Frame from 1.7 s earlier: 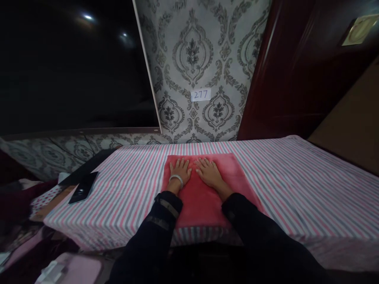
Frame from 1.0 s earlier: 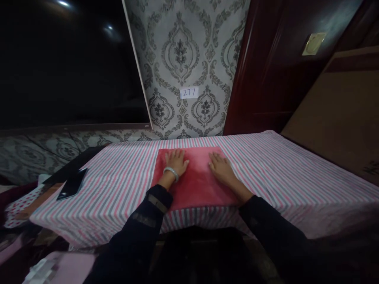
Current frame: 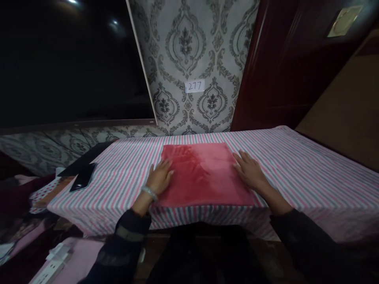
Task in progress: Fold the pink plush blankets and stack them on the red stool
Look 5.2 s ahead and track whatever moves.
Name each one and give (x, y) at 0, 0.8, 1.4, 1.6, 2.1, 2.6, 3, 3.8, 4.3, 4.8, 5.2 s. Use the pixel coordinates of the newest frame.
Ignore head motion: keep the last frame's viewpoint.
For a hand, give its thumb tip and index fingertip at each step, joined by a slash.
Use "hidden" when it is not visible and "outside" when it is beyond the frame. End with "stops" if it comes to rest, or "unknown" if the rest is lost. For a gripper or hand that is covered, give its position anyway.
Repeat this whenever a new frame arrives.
pink plush blanket: (200, 173) (200, 173) (200, 173) (200, 173) (200, 173) (200, 173) (200, 173) (199, 174) (198, 118) (199, 174) (199, 174)
left hand: (171, 173)/(174, 162) (184, 154)/(181, 149) (187, 152)/(182, 146) (199, 164)/(195, 154) (176, 159)/(172, 153) (182, 151)/(181, 147) (182, 152)/(182, 148) (174, 149)/(170, 152) (155, 126)/(151, 115) (149, 183)/(158, 178) (188, 187)/(182, 172)
right hand: (232, 165)/(230, 156) (195, 155)/(195, 149) (220, 153)/(221, 147) (206, 164)/(206, 154) (207, 166)/(206, 157) (189, 156)/(185, 150) (208, 151)/(209, 146) (222, 150)/(220, 154) (240, 122)/(243, 118) (247, 181)/(237, 176) (209, 185)/(208, 172)

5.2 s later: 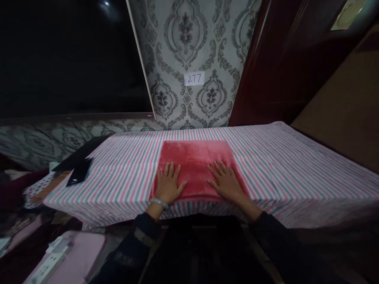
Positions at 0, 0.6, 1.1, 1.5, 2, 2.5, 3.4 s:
left hand: (186, 180)/(181, 165) (188, 146)/(184, 139) (188, 151)/(183, 145) (167, 159)/(165, 151) (198, 182)/(197, 169) (173, 197)/(176, 180) (198, 192)/(205, 173)
right hand: (207, 178)/(206, 165) (202, 143)/(202, 136) (201, 152)/(202, 145) (220, 156)/(222, 149) (206, 176)/(204, 166) (229, 195)/(228, 177) (240, 183)/(237, 170)

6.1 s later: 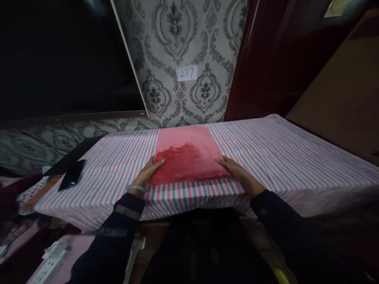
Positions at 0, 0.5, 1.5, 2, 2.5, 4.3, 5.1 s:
left hand: (164, 160)/(162, 155) (161, 163)/(157, 159) (178, 170)/(182, 170) (179, 167)/(180, 170) (159, 171)/(167, 165) (178, 165)/(188, 158) (188, 163)/(195, 156)
right hand: (215, 159)/(212, 158) (222, 163)/(222, 156) (199, 186)/(188, 178) (195, 179)/(189, 172) (201, 168)/(204, 174) unknown

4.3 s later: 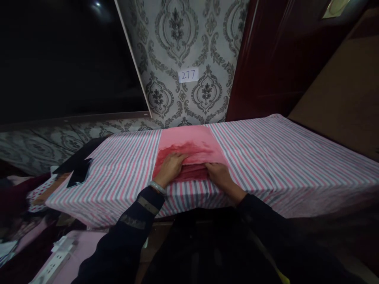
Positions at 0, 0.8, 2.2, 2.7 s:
left hand: (180, 162)/(189, 156) (189, 160)/(196, 154) (206, 126)/(204, 128) (201, 128)/(199, 128)

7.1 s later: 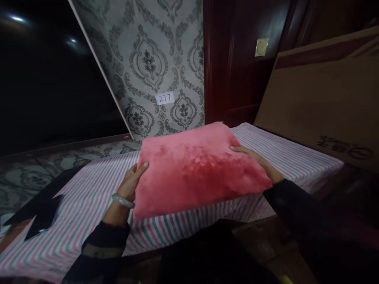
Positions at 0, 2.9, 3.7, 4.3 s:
pink plush blanket: (194, 168) (187, 173) stops
left hand: (152, 164)/(152, 163) (180, 150)/(180, 148) (184, 215)/(197, 200) (176, 207)/(185, 202)
right hand: (239, 158)/(234, 151) (208, 171)/(212, 165) (223, 154)/(226, 158) (219, 156)/(221, 156)

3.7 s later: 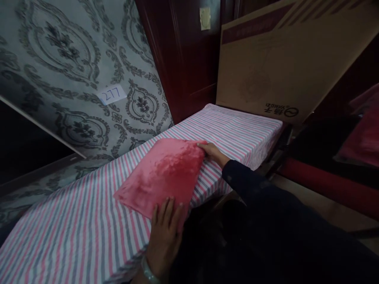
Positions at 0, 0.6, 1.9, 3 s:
left hand: (175, 226)/(184, 206) (164, 223)/(172, 212) (143, 215)/(148, 207) (146, 191)/(147, 177)
right hand: (196, 145)/(200, 148) (193, 147)/(195, 147) (183, 143)/(183, 144) (177, 151)/(175, 140)

